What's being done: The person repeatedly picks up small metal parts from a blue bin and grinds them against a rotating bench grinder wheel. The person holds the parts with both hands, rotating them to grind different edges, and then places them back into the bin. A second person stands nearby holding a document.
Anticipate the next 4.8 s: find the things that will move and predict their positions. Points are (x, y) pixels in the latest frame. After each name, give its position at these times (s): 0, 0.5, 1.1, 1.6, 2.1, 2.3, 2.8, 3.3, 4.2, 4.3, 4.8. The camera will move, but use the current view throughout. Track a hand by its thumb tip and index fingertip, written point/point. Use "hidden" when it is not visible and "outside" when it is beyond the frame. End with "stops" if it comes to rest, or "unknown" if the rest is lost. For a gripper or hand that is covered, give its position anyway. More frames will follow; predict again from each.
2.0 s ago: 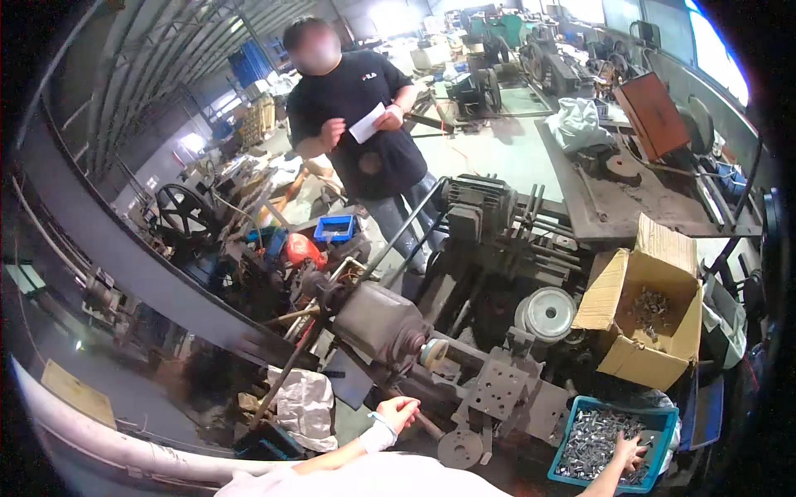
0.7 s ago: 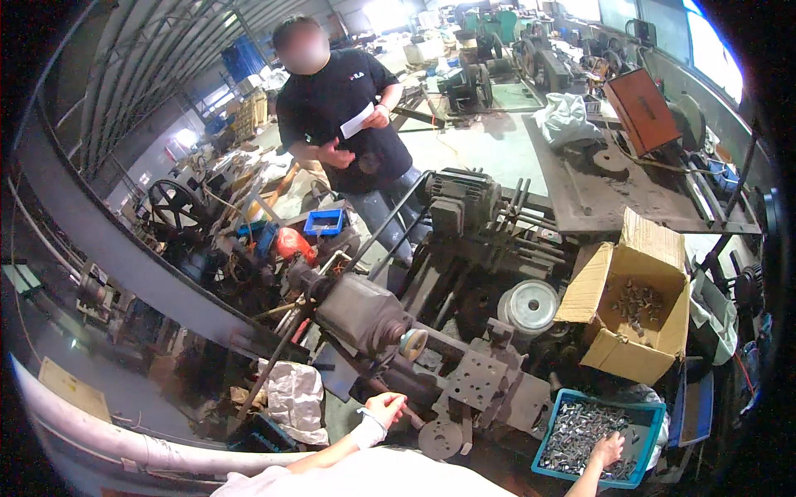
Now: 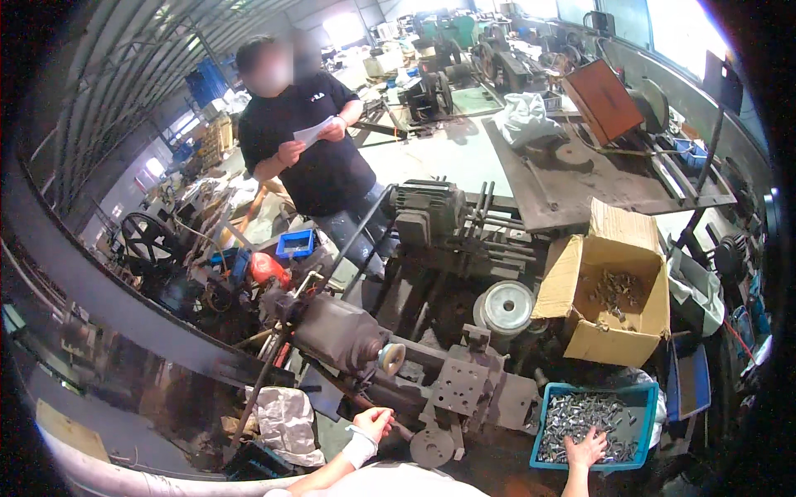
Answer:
handful of small metal parts: hidden hidden hidden (604, 425) (609, 425) (614, 427) (547, 431) (481, 434) (378, 422) (380, 422) (393, 404)
left hand: (387, 412)/(392, 411) (389, 413)/(391, 413) (390, 415)/(394, 415) (387, 412)/(390, 411) (381, 404)/(385, 404) (382, 402)/(386, 402) (405, 401)/(416, 406) (387, 384)/(408, 398) (390, 407)/(397, 412) stops
right hand: (569, 442)/(597, 429) (569, 441)/(595, 426) (575, 437)/(593, 426) (599, 422)/(604, 419) (617, 421)/(614, 419) (627, 422)/(622, 418) (561, 416)/(554, 418) (368, 412)/(371, 404) (411, 402)/(412, 397) (411, 402)/(412, 397) (395, 397)/(397, 392)

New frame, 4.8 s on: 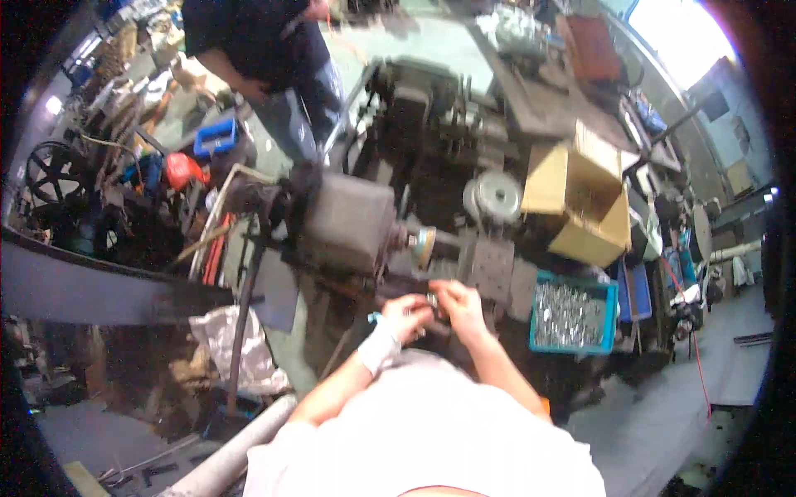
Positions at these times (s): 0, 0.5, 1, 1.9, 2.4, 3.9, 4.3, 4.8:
handful of small metal parts: (430, 302) (426, 291) (424, 281) (422, 295) (427, 283) (424, 285) (424, 283) (426, 277)
left hand: (430, 311)/(431, 306) (429, 294)/(430, 294) (427, 277)/(428, 281) (420, 278)/(427, 290) (427, 280)/(426, 287) (427, 291)/(426, 286) (426, 285)/(426, 287) (427, 276)/(425, 282)
right hand: (439, 293)/(433, 287) (434, 282)/(431, 280) (432, 266)/(432, 268) (439, 270)/(436, 267) (434, 267)/(433, 268) (434, 274)/(433, 275) (432, 273)/(431, 272) (431, 261)/(430, 262)

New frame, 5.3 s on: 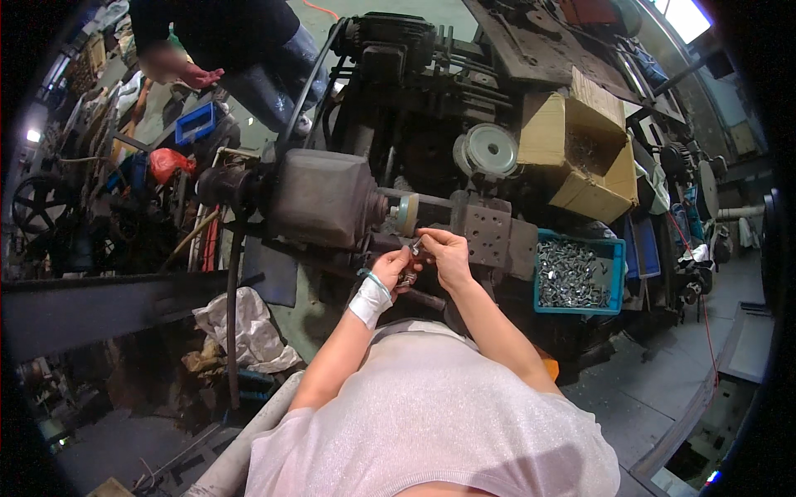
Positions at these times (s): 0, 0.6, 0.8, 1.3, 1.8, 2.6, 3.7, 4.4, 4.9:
handful of small metal parts: (410, 263) (415, 248) (413, 247) (405, 265) (413, 254) (415, 242) (416, 246) (403, 275) (409, 261)
right hand: (424, 237)/(420, 232) (420, 229)/(419, 230) (419, 229)/(419, 228) (422, 250)/(422, 251) (425, 243)/(423, 244) (421, 226)/(419, 232) (418, 229)/(417, 229) (416, 266)/(413, 263) (421, 254)/(419, 250)

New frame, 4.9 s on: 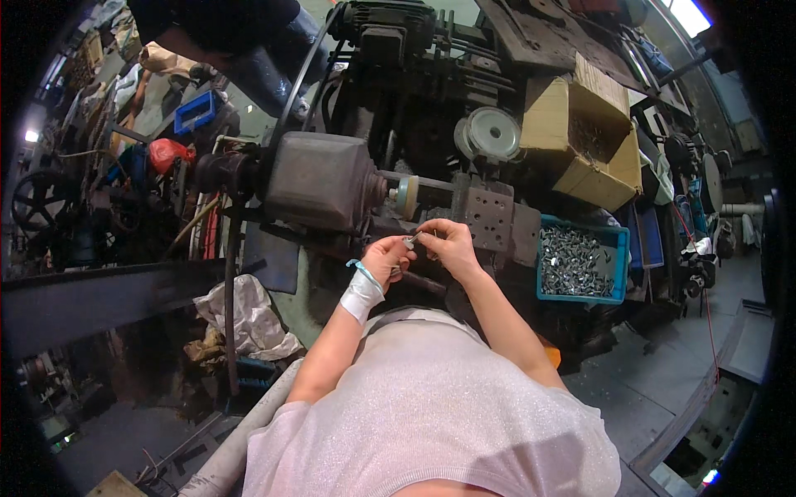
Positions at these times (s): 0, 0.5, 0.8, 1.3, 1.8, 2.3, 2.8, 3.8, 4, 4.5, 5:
handful of small metal parts: (409, 245) (414, 228) (416, 228) (415, 232) (419, 232) (416, 226) (405, 260) (421, 233) stops
left hand: (400, 237)/(411, 242) (412, 230)/(413, 236) (416, 223)/(418, 232) (406, 231)/(416, 241) (412, 230)/(412, 237) (411, 225)/(412, 232) (388, 224)/(407, 233) (412, 228)/(414, 234) (412, 225)/(414, 231) (406, 230)/(413, 239) (413, 229)/(413, 232)
right hand: (421, 237)/(420, 234) (420, 218)/(418, 218) (422, 215)/(420, 215) (428, 222)/(425, 220) (422, 219)/(422, 218) (420, 214)/(419, 212) (420, 245)/(417, 246) (422, 215)/(421, 217) (420, 213)/(418, 215) (426, 223)/(422, 221) (420, 214)/(418, 214)

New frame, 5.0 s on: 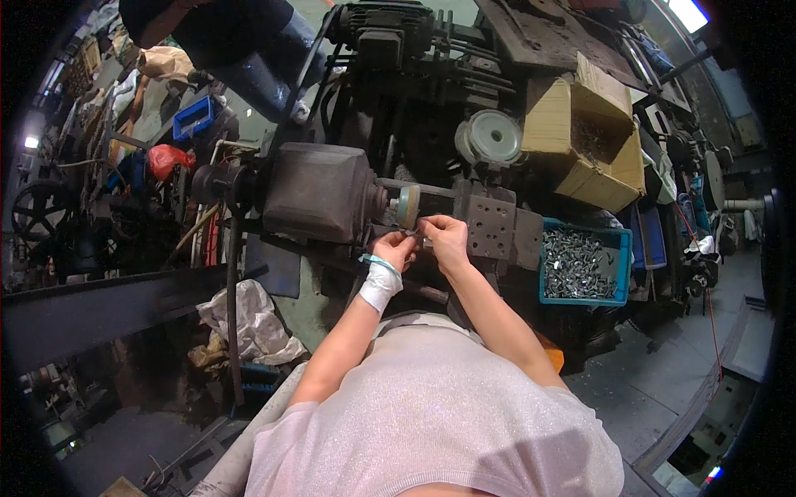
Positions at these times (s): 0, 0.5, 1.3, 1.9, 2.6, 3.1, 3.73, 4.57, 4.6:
left hand: (415, 238)/(414, 240) (408, 238)/(411, 244) (414, 256)/(416, 253) (415, 236)/(416, 241) (410, 243)/(415, 250) (414, 234)/(415, 239) (429, 252)/(428, 247) (382, 281)/(386, 281) (377, 286)/(382, 286)
right hand: (422, 222)/(420, 222) (434, 226)/(432, 226) (424, 244)/(423, 244) (422, 221)/(422, 223) (427, 237)/(423, 236) (423, 223)/(420, 222) (442, 245)/(439, 240) (633, 167)/(637, 168) (633, 173)/(634, 173)

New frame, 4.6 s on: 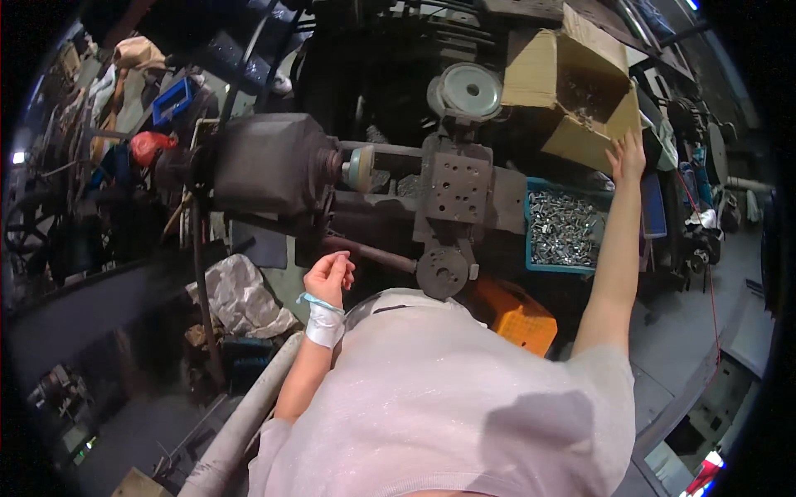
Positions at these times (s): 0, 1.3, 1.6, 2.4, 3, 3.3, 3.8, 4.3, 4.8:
handful of small metal parts: hidden hidden hidden hidden hidden (573, 205) (568, 206) (579, 219) (580, 227)
left hand: (341, 256)/(347, 255) (421, 232)/(418, 230) (408, 241)/(409, 243) (598, 156)/(587, 137) (498, 264)/(493, 259) (497, 259)/(492, 253) (483, 263)/(480, 257) (489, 265)/(487, 258) (485, 269)/(482, 263)
right hand: (628, 131)/(630, 132) (553, 305)/(551, 301) (554, 295)/(552, 291) (578, 249)/(581, 245) (559, 205)/(576, 199) (565, 206)/(581, 202) (562, 206)/(577, 202) (589, 212)/(586, 215) (594, 223)/(592, 217)

